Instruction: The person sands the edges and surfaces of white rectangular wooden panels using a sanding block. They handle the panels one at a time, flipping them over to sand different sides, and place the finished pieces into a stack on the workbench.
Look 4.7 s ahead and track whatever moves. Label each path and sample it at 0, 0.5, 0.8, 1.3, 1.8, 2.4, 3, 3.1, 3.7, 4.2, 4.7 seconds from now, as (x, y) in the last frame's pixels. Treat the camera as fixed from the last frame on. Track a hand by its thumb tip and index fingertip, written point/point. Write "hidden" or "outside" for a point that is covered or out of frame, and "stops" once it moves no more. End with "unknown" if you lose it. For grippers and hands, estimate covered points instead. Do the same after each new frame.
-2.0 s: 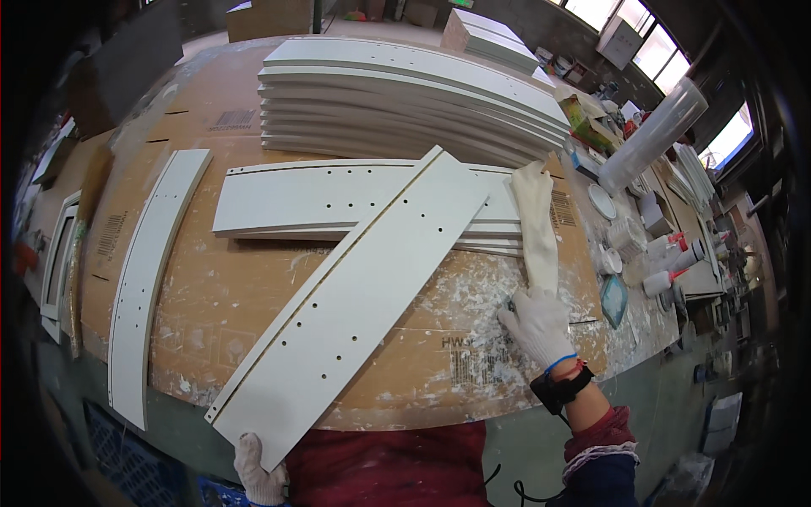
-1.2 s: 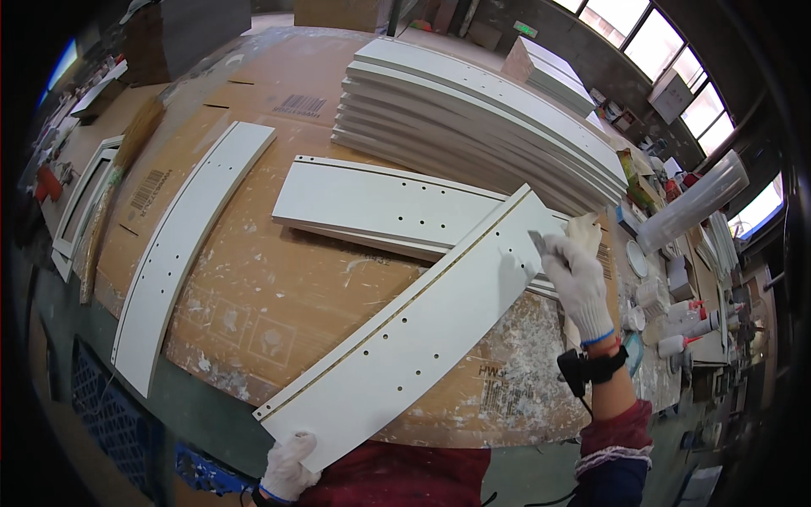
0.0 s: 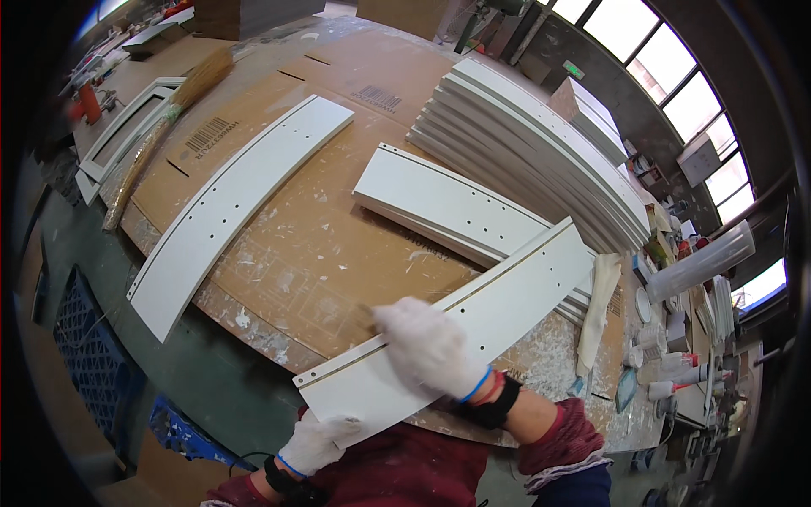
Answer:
white grooved wooden panel: (466, 330) (473, 329) (474, 336) (466, 340) (469, 334) (472, 338) (457, 346) (457, 345) (463, 333) (457, 326) (469, 326)
thin metal scraper blade: (370, 313) (590, 234) (562, 249) (491, 282) (398, 344) (277, 410) (454, 338) (453, 360) (428, 404) (462, 379) (496, 377)
left hand: (351, 434)/(360, 424) (353, 426)/(352, 403) (348, 418)/(351, 396) (326, 390)/(352, 372) (379, 429)/(378, 395) (378, 434)/(382, 405) (340, 391)/(371, 372) (333, 389)/(368, 371) (337, 406)/(358, 392) (321, 437)/(302, 404) (326, 424)/(324, 402)
right hand: (390, 335)/(384, 326) (590, 239)/(590, 234) (608, 257)/(609, 247) (496, 305)/(494, 293) (328, 395)/(319, 379) (316, 422)/(294, 406) (458, 361)/(455, 341) (465, 372)/(460, 355) (432, 420)/(429, 410) (464, 380)/(456, 373) (497, 378)/(487, 369)

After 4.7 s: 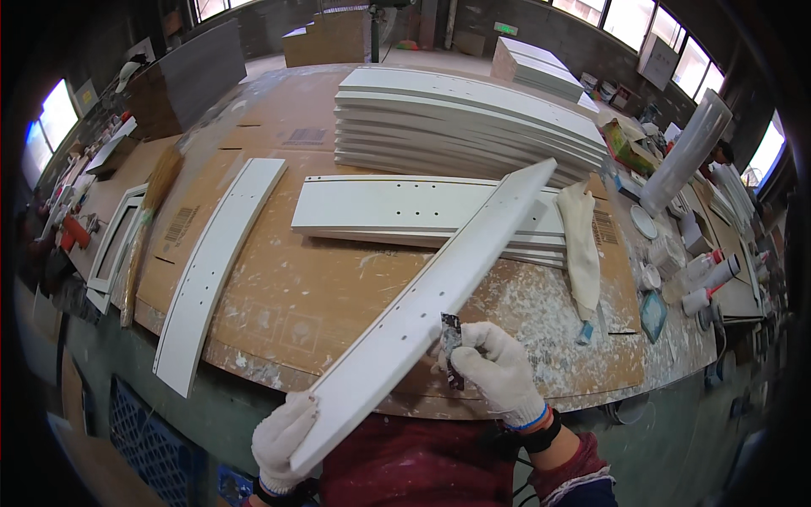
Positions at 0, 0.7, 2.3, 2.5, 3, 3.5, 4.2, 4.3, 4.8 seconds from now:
white grooved wooden panel: (424, 308) (413, 300) (405, 319) (415, 312) (407, 320) (419, 304) stops
thin metal scraper blade: (452, 349) (370, 352) (410, 277) (424, 282) (456, 293) (487, 305) (520, 218) (536, 209) (521, 215)
left hand: (317, 431)/(308, 411) (296, 427)/(309, 407) (280, 408)/(334, 382) (291, 400)/(338, 377) (315, 411)/(332, 392) (314, 409)/(338, 388) (284, 437)/(297, 429) (278, 437)/(296, 430) (276, 438)/(291, 434)
right hand: (452, 349)/(444, 344) (393, 358)/(391, 350) (438, 277)/(433, 269) (360, 449)/(348, 442) (320, 445)/(306, 435) (495, 318)/(496, 310) (523, 224)/(529, 228) (537, 216)/(542, 219) (523, 229)/(523, 225)

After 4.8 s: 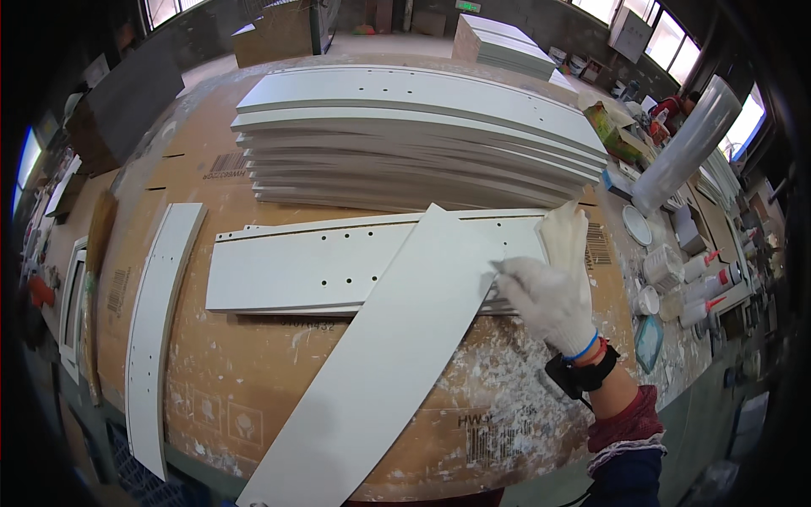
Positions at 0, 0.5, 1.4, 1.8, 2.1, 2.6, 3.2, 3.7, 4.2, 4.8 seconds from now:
white grooved wooden panel: (390, 345) (388, 347) (376, 356) (377, 355) (378, 354) (380, 360) (388, 359) (391, 359) (380, 358) (363, 344)
thin metal scraper blade: (498, 267) (471, 280) (495, 415) stops
small blue putty scraper: (573, 393) (573, 393) (573, 393) (581, 395) (587, 395) (569, 358) (526, 243) (525, 241) (565, 247) (662, 297)
left hand: (258, 504)/(272, 494) (255, 503)/(270, 492) (253, 497)/(265, 481) (253, 497)/(266, 481) (254, 497)/(266, 481) (257, 497)/(268, 482) (258, 499)/(270, 487) (258, 500)/(269, 486) (260, 501)/(267, 489) (243, 496)/(258, 483)
right hand: (500, 286)/(501, 275) (490, 282)/(491, 272) (585, 383)/(593, 379) (571, 399)/(593, 379) (583, 398)/(585, 373) (571, 356)/(574, 325) (517, 247)/(526, 223) (521, 239)/(526, 216) (560, 249)/(566, 236) (663, 298)/(672, 278)

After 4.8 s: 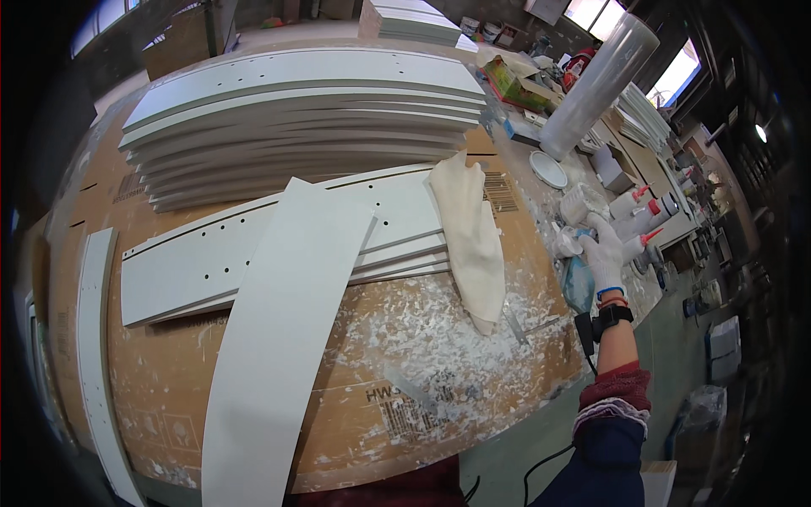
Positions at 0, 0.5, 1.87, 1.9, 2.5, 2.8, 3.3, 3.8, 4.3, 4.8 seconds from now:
white grooved wooden panel: (281, 336) (270, 339) (303, 344) (302, 345) (322, 347) (322, 346) (324, 346) (322, 353) (283, 413) (237, 474)
small blue putty scraper: (583, 236) (577, 240) (570, 241) (549, 242) (400, 192) (401, 193) (402, 190) (375, 186) (259, 370) (191, 499)
left hand: outside/(225, 497) outside/(231, 506) outside/(243, 497) outside/(242, 496) outside/(248, 493) outside/(249, 494) outside/(249, 495) outside/(247, 491) outside/(243, 478) outside/(223, 481)
right hand: (586, 237)/(592, 216) (578, 242)/(583, 221) (569, 247)/(573, 229) (552, 246)/(556, 226) (407, 194)/(412, 164) (408, 196)/(414, 167) (407, 195)/(409, 169) (386, 193)/(387, 158) (272, 379)/(257, 339) (202, 506)/(170, 479)

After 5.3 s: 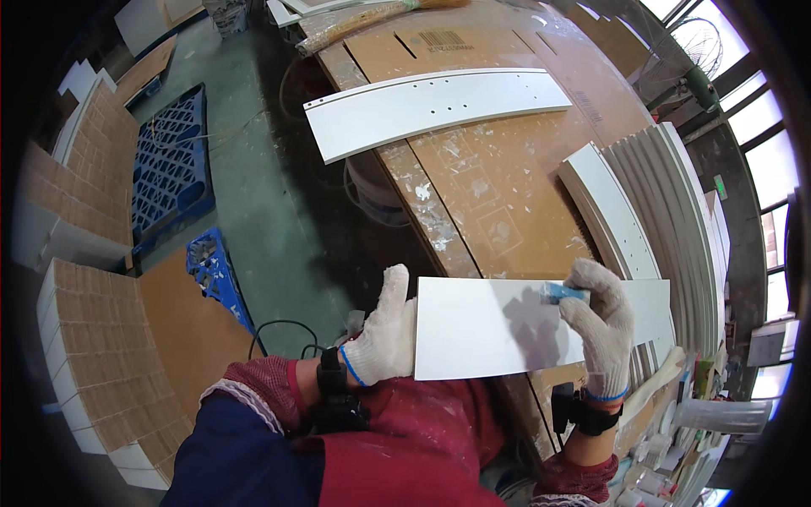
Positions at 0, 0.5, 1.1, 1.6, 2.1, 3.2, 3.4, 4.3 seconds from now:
white grooved wooden panel: (558, 324) (557, 326) (562, 331) (562, 332) (564, 332) (559, 321) (553, 320) (527, 319)
small blue putty scraper: (564, 294) (473, 422) (438, 412) (450, 405) (457, 401) (611, 380) (640, 368) (669, 323)
left hand: (395, 261)/(475, 290) (449, 294)/(479, 300) (463, 296)/(493, 308) (469, 296)/(499, 308) (468, 299)/(497, 310) (410, 269)/(431, 276) (404, 274)/(416, 275) (368, 263)/(371, 269)
right hand: (562, 308)/(579, 268) (459, 433)/(481, 403) (420, 424)/(437, 405) (433, 421)/(454, 396) (434, 421)/(457, 399) (611, 391)/(622, 381) (640, 373)/(649, 364) (677, 329)/(680, 321)

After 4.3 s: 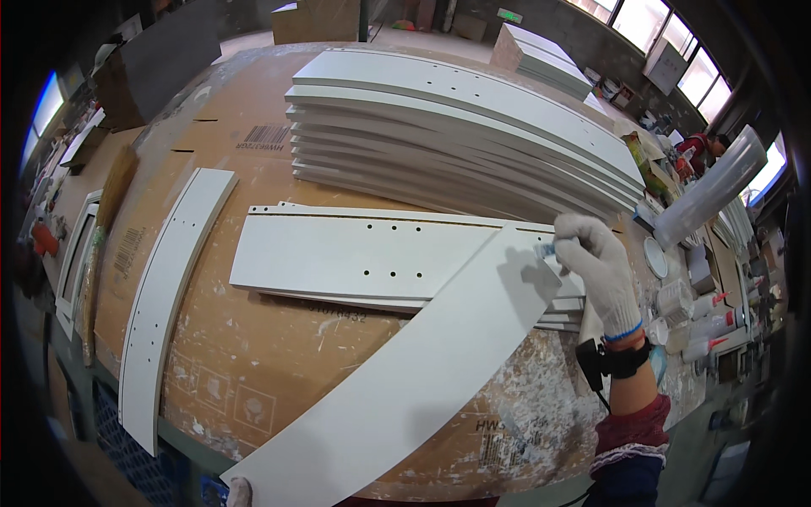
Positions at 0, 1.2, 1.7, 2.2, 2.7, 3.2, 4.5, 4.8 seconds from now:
white grooved wooden panel: (412, 370) (397, 378) (396, 386) (398, 388) (408, 396) (404, 392) outside outside
thin metal scraper blade: (513, 431) (508, 413) (521, 410) (451, 313) (415, 279) (429, 279) hidden hidden
small blue putty scraper: (547, 251) (537, 375) (537, 375) hidden hidden hidden hidden hidden
left hand: (240, 479)/(257, 468) (226, 478)/(238, 463) (229, 484)/(241, 470) (242, 493)/(242, 475) (236, 490)/(250, 481) (234, 488)/(249, 479) outside outside
right hand: (564, 250)/(560, 231) (516, 420)/(519, 407) (522, 415)/(527, 413) (473, 321)/(471, 297) (436, 286)/(443, 273) (451, 289)/(453, 277) (549, 413)/(547, 346) (541, 422)/(540, 373)

